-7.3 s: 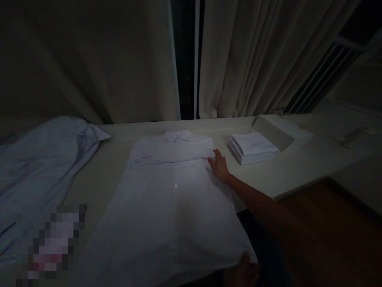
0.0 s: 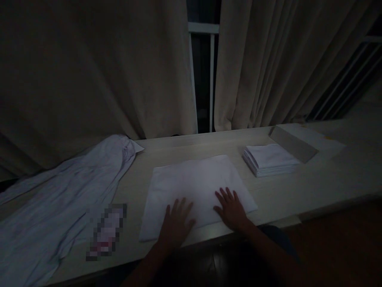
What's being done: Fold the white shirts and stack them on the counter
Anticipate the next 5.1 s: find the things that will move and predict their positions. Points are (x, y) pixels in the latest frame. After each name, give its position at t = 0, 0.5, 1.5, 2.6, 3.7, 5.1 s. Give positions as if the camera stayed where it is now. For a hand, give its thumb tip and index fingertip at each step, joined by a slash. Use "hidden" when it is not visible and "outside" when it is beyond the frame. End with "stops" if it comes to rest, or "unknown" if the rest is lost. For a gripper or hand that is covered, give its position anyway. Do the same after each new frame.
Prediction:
left hand: (192, 221)/(192, 204) (195, 221)/(194, 205) (194, 216)/(194, 202) (196, 214)/(195, 199) (195, 214)/(195, 199) (167, 223)/(155, 210)

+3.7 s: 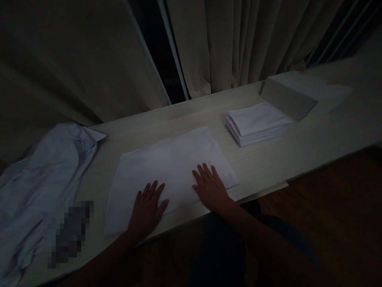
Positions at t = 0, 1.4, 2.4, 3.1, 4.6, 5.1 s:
left hand: (166, 202)/(165, 186) (135, 216)/(118, 205) (113, 205)/(113, 204) (129, 236)/(125, 214) unknown

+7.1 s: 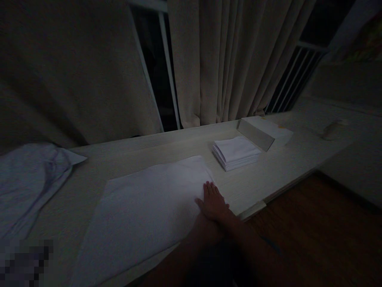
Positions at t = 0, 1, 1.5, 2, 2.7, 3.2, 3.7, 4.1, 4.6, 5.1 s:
left hand: (228, 225)/(230, 205) (231, 228)/(230, 200) (231, 230)/(228, 202) (233, 232)/(228, 202) (165, 185)/(166, 176) (138, 184)/(135, 174) (130, 204)/(124, 188) (120, 277)/(114, 246) outside outside
right hand: (197, 199)/(205, 185) (191, 163)/(200, 157) (185, 191)/(188, 177) (199, 172)/(204, 164) (165, 186)/(165, 176) (189, 164)/(192, 156) (203, 188)/(200, 174) (217, 218)/(215, 196) (237, 220)/(220, 214) (241, 222)/(223, 218)

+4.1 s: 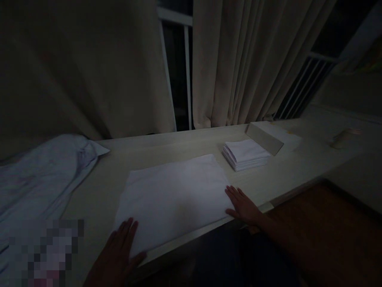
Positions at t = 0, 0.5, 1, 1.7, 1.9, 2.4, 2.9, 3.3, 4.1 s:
white button-up shirt: (176, 199) (176, 199) (176, 199) (180, 217) (179, 216) (166, 201) (175, 198) (172, 198) (177, 195)
left hand: (141, 255)/(138, 226) (111, 286)/(118, 260) outside/(114, 278) outside/(108, 278) outside/(99, 268) (49, 184)/(45, 177) (126, 195)/(123, 191) (151, 241)/(152, 234) (181, 221)/(185, 209)
right hand: (228, 212)/(226, 192) (247, 216)/(231, 208) (250, 218)/(234, 212) (256, 224)/(240, 214) (255, 219)/(244, 210) (246, 148)/(245, 149) (213, 166)/(213, 158) (224, 197)/(224, 193) (204, 217)/(205, 215)

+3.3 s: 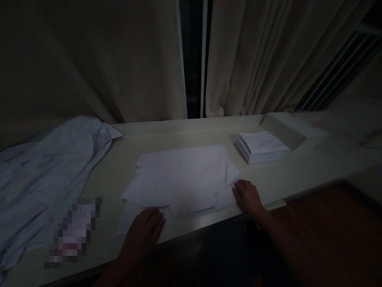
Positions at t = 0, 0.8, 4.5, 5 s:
left hand: (163, 223)/(164, 217) (193, 207)/(196, 196) (142, 190)/(142, 184) (140, 187)/(145, 183)
right hand: (236, 189)/(236, 184) (215, 207)/(216, 205) (227, 188)/(225, 185) (227, 188)/(225, 185)

